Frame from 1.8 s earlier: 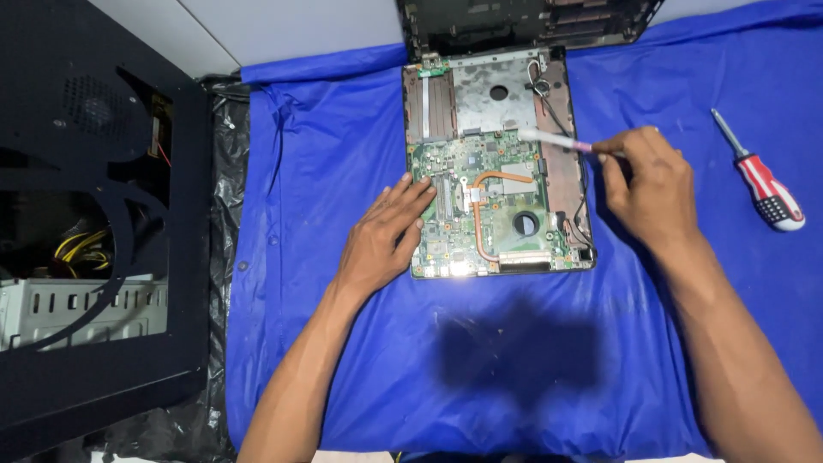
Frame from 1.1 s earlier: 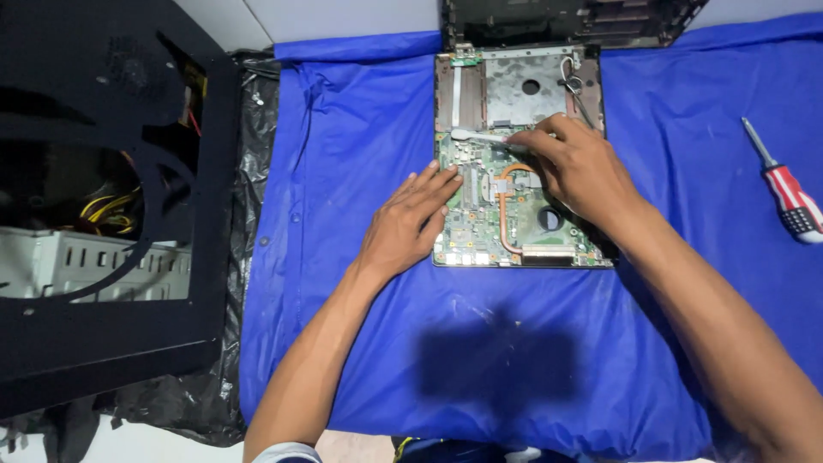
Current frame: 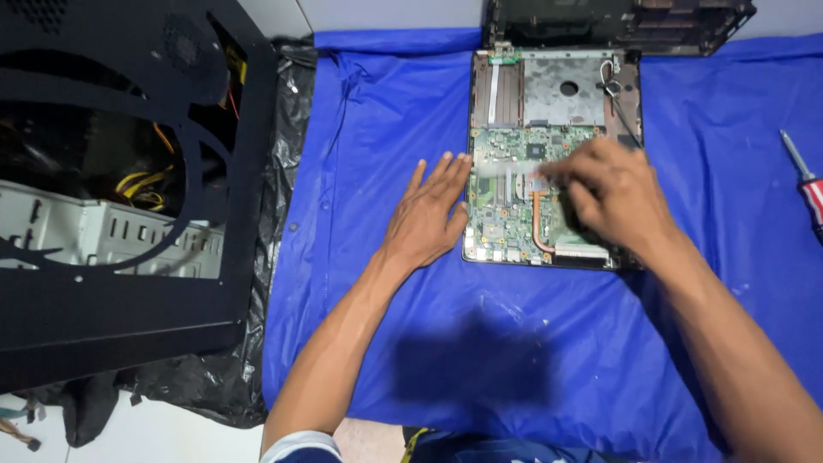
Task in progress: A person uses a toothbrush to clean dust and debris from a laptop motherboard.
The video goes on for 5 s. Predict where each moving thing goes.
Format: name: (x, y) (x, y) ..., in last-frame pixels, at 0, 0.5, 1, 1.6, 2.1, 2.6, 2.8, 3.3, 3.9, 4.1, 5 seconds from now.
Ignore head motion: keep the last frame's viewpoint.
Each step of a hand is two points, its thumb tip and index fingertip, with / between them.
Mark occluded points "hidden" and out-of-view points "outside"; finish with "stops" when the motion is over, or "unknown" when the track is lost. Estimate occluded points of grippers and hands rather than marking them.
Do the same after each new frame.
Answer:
white and pink toothbrush: (532, 168) (541, 203) (534, 226) (533, 249) (521, 248) (549, 243) (571, 238) (577, 222) (580, 177) (571, 175) (636, 165)
right hand: (573, 182)/(553, 176) (583, 207)/(559, 199) (555, 227)/(557, 226) (544, 241)/(562, 244) (530, 240)/(546, 244) (561, 235)/(576, 241) (586, 235)/(596, 236) (574, 221)/(580, 227) (596, 179)/(604, 176) (589, 181)/(593, 181) (671, 173)/(670, 163)

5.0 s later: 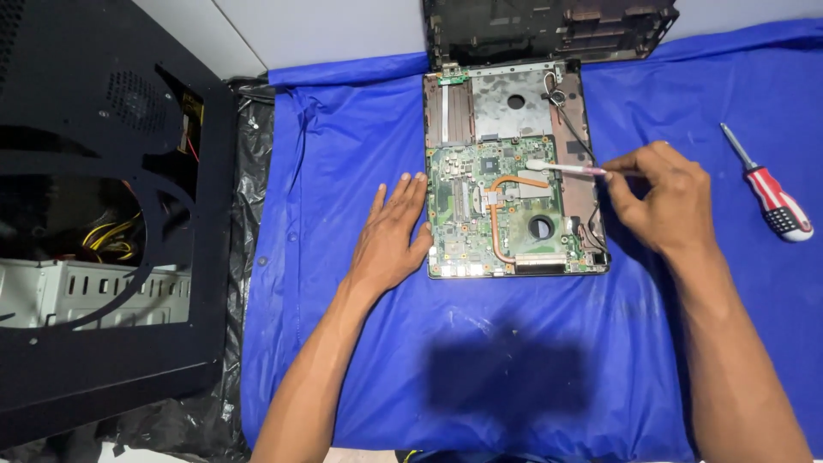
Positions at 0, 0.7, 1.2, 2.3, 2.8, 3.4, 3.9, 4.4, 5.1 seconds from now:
white and pink toothbrush: (584, 170) (611, 170) (608, 152) (493, 147) (483, 143) (507, 146) (561, 143) (596, 155) (523, 163)
right hand: (617, 175)/(614, 166) (652, 175)/(646, 161) (639, 161)/(642, 153) (518, 153)/(515, 147) (510, 146)/(504, 143) (532, 156)/(529, 152) (597, 149)/(589, 136) (632, 167)/(626, 154) (555, 163)/(545, 158)

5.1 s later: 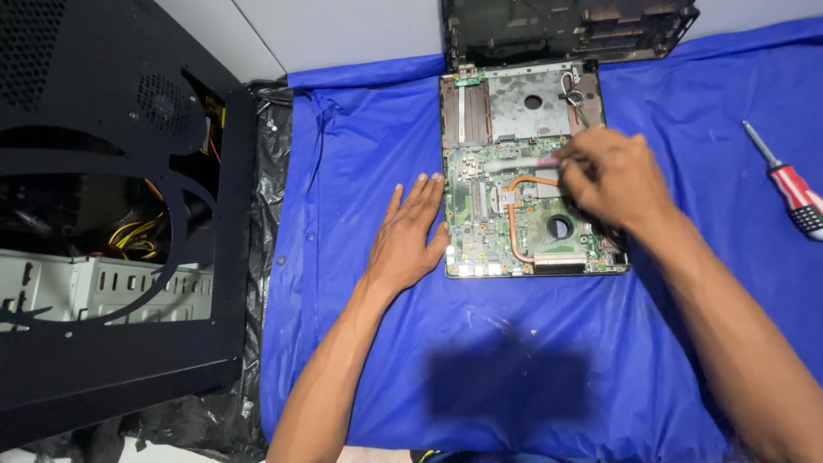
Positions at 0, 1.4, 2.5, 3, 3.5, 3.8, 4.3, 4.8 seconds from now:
white and pink toothbrush: (540, 162) (601, 161) (623, 174) (612, 188) (634, 163) (573, 194) (521, 222) (513, 221)
left hand: (441, 228)/(438, 178) (440, 229)/(438, 178) (443, 228)/(442, 180) (447, 231)/(468, 176) (453, 221)/(469, 172) (452, 222)/(462, 175) (450, 228)/(457, 184) (447, 230)/(458, 182)
right hand: (572, 162)/(562, 156) (628, 165)/(635, 160) (644, 187)/(655, 170) (605, 208)/(639, 170) (654, 169)/(672, 161) (594, 195)/(606, 195) (538, 224)/(552, 222) (523, 221)/(541, 218)

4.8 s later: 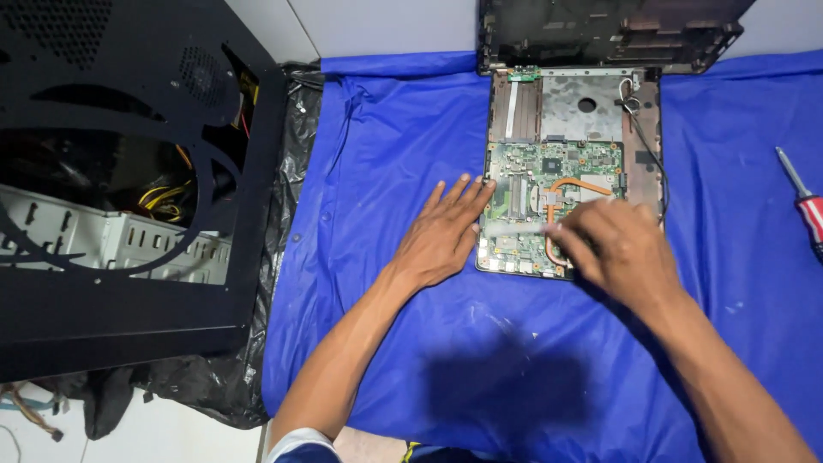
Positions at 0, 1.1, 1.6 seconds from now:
white and pink toothbrush: (540, 229) (542, 186) (574, 173)
right hand: (551, 231)/(570, 230) (556, 192)/(558, 188) (600, 186)/(602, 178)

